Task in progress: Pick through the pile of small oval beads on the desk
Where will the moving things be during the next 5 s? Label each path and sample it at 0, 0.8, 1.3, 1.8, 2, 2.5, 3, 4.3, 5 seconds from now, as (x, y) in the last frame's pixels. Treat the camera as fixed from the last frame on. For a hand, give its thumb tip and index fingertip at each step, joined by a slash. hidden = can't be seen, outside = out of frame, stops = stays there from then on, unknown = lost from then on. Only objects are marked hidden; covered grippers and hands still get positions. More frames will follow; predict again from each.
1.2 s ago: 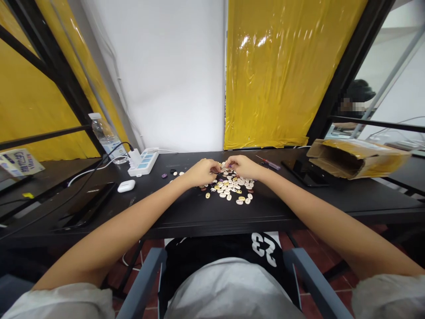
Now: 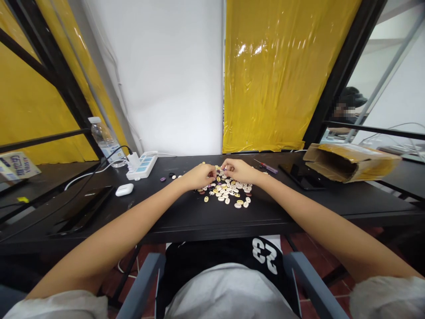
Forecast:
left hand: (213, 178)/(216, 180) (217, 170)/(221, 171) (217, 169)/(226, 167) (218, 168)/(227, 168) (220, 169)/(225, 165) (221, 175)/(222, 173) (221, 172)/(223, 169) (220, 174)/(222, 173) (218, 172)/(222, 169)
right hand: (226, 173)/(222, 171) (223, 174)/(221, 171) (220, 175)/(220, 171) (220, 172)/(221, 168) (220, 174)/(222, 168) (220, 179)/(220, 170) (220, 177)/(221, 169) stops

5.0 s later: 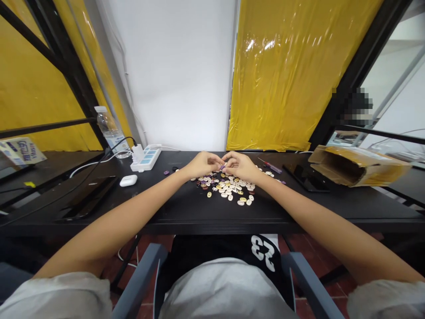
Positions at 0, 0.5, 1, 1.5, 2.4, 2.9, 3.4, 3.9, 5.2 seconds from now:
purple oval bead: hidden hidden hidden hidden hidden (214, 167) (217, 167) (221, 167) (226, 172)
left hand: (221, 168)/(225, 165) (220, 166)/(223, 168) (195, 165)/(193, 166) (179, 171)/(180, 169) (201, 173)/(202, 173) (211, 171)/(215, 170) (217, 169)/(218, 172) (221, 170)/(223, 170) (225, 174)/(224, 174)
right hand: (223, 171)/(223, 163) (222, 172)/(223, 166) (224, 180)/(222, 181) (225, 181)/(223, 182) (223, 172)/(224, 177) (224, 173)/(225, 177) (225, 165)/(223, 165) (222, 166)/(224, 160) (225, 175)/(226, 170)

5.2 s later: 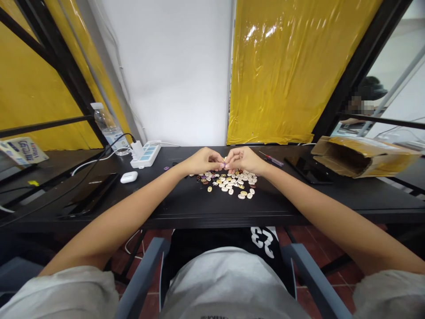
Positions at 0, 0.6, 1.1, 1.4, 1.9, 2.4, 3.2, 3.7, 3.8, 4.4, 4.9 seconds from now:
purple oval bead: (226, 166) (216, 155) (214, 156) (211, 153) hidden hidden hidden hidden hidden hidden hidden
left hand: (225, 167)/(224, 168) (215, 156)/(218, 158) (217, 163)/(217, 157) (212, 160)/(214, 156) (191, 160)/(193, 163) (204, 167)/(213, 168) (207, 170)/(210, 169) (210, 166)/(216, 167) (211, 166)/(218, 167) (214, 162)/(217, 166) (220, 161)/(222, 162)
right hand: (225, 169)/(226, 164) (221, 163)/(223, 163) (221, 163)/(223, 164) (222, 163)/(223, 164) (219, 173)/(208, 167) (221, 171)/(214, 170) (222, 172)/(218, 174) (228, 164)/(220, 165) (228, 162)/(220, 163) (229, 162)/(221, 162) (224, 166)/(223, 162)

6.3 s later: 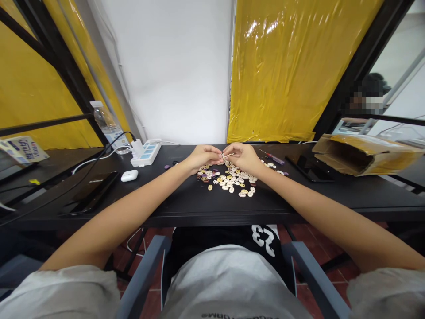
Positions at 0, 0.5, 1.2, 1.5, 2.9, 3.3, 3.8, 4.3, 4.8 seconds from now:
pale pink oval bead: (223, 156) (224, 153) (224, 148) (223, 148) (224, 151) (224, 152) (222, 154) (212, 151) hidden
left hand: (223, 157)/(222, 154) (222, 154)/(223, 151) (224, 148)/(225, 150) (224, 149)/(227, 152) (225, 151)/(223, 152) (226, 152)/(224, 151) (223, 152)/(222, 152) (211, 149)/(216, 148) (203, 150)/(206, 155)
right hand: (226, 159)/(225, 156) (223, 156)/(223, 152) (225, 153)/(227, 148) (225, 154)/(225, 150) (224, 155)/(222, 151) (224, 156)/(223, 153) (223, 157)/(222, 154) (230, 156)/(227, 154) (235, 163)/(230, 165)

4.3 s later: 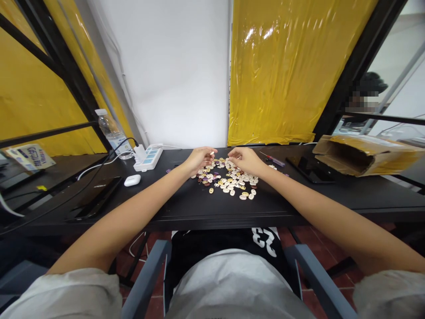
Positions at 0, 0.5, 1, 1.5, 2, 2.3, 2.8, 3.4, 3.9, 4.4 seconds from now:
left hand: (212, 153)/(217, 152) (205, 154)/(207, 159) (192, 159)/(190, 161) (212, 165)/(220, 165) (215, 169)/(222, 169) (215, 169)/(219, 171) (215, 169)/(219, 170) (214, 171)/(213, 172) (220, 165)/(221, 168) (223, 165)/(221, 168)
right hand: (231, 159)/(228, 158) (236, 166)/(231, 168) (230, 166)/(229, 169) (226, 167)/(221, 166) (226, 168)/(221, 168) (226, 169)/(223, 171) (226, 169)/(224, 171) (228, 166)/(227, 171) stops

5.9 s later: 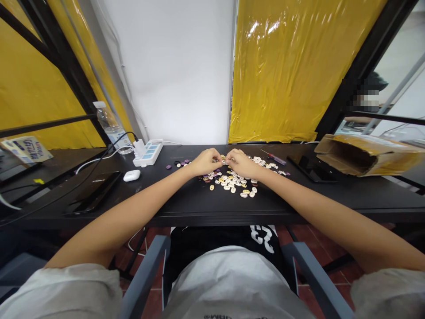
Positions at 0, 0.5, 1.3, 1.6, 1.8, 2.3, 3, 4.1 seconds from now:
right hand: (229, 160)/(227, 166) (229, 161)/(227, 166) (231, 154)/(228, 156) (232, 162)/(231, 164) (232, 164)/(231, 166) (231, 165)/(231, 165) (230, 159)/(226, 159) (231, 162)/(226, 161)

